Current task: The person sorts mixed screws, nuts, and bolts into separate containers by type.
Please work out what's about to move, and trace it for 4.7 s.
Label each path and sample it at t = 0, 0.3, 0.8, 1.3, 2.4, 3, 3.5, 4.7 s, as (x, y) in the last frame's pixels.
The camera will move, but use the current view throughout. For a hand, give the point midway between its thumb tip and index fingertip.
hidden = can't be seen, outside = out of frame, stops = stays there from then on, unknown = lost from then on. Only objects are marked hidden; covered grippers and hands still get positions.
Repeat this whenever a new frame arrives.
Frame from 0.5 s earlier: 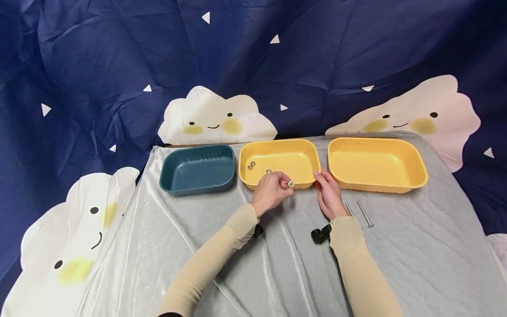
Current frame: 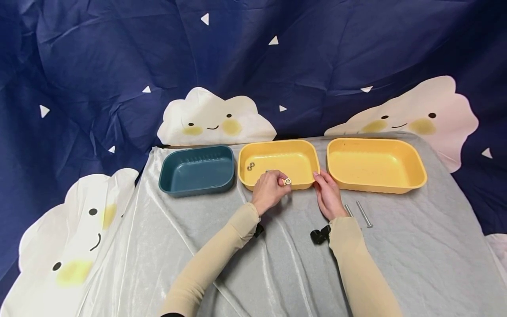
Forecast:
silver hex nut: (288, 181) (287, 180) (286, 179) (287, 180) (289, 157) stops
left hand: (293, 184) (293, 182) (292, 181) (292, 180) (292, 180) (294, 182) (305, 184) (351, 217)
right hand: (319, 170) (319, 170) (319, 170) (319, 170) (319, 170) (320, 172) (325, 178) (436, 171)

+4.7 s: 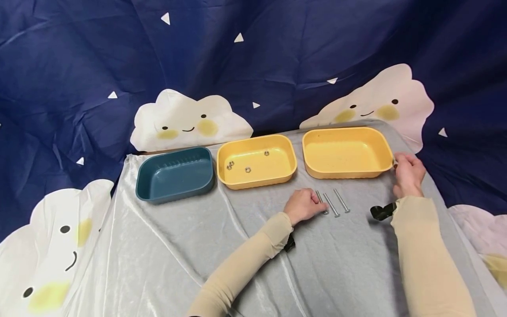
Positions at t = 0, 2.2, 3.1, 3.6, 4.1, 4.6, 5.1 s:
long silver bolt: (322, 202) (312, 199) (313, 195) (313, 190) (313, 184) (317, 177) (323, 173)
left hand: (328, 205) (308, 205) (308, 200) (308, 196) (310, 191) (315, 185) (322, 181)
right hand: (400, 154) (391, 162) stops

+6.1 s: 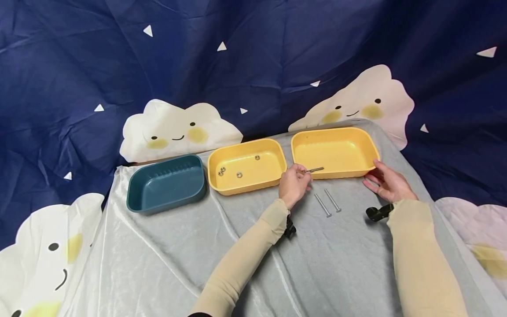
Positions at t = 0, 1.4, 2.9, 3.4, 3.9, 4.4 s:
long silver bolt: (312, 170) (308, 170) (307, 158) stops
left hand: (314, 173) (314, 172) (324, 192) (323, 196) (323, 198) (321, 202)

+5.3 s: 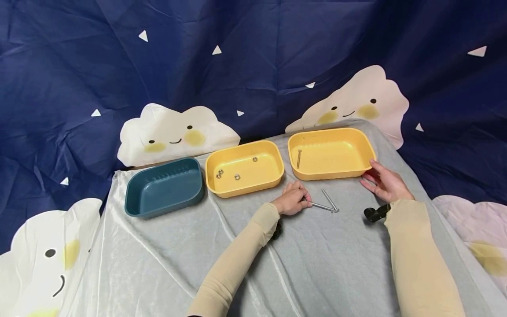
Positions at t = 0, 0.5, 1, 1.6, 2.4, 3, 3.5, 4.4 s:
long silver bolt: (321, 206) (322, 205) (319, 198) (319, 194) (319, 180) (318, 173) stops
left hand: (316, 204) (317, 202) (316, 195) (315, 192) (314, 181) (314, 174) (315, 173) (318, 173)

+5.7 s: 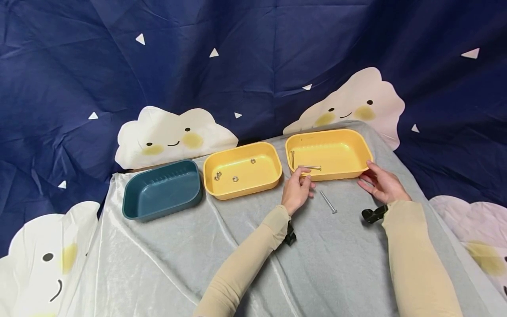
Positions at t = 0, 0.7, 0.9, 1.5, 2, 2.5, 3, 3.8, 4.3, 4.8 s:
left hand: (317, 174) (327, 186) (328, 188) (328, 192) (328, 193) (327, 196) (324, 201) stops

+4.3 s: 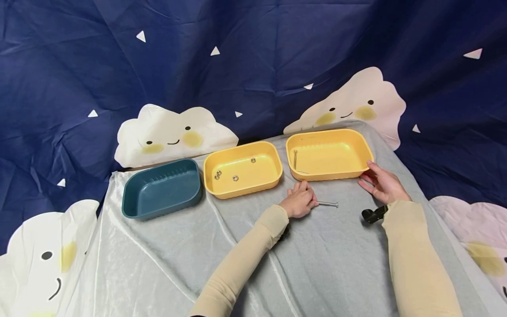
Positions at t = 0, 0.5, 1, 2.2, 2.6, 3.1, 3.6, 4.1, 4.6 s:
long silver bolt: (326, 204) (326, 202) (324, 197) (323, 176) (323, 170) (321, 169) (318, 171) (317, 171) (307, 167)
left hand: (321, 204) (321, 202) (320, 198) (319, 179) (319, 174) (319, 172) (317, 173) (318, 173) (313, 165)

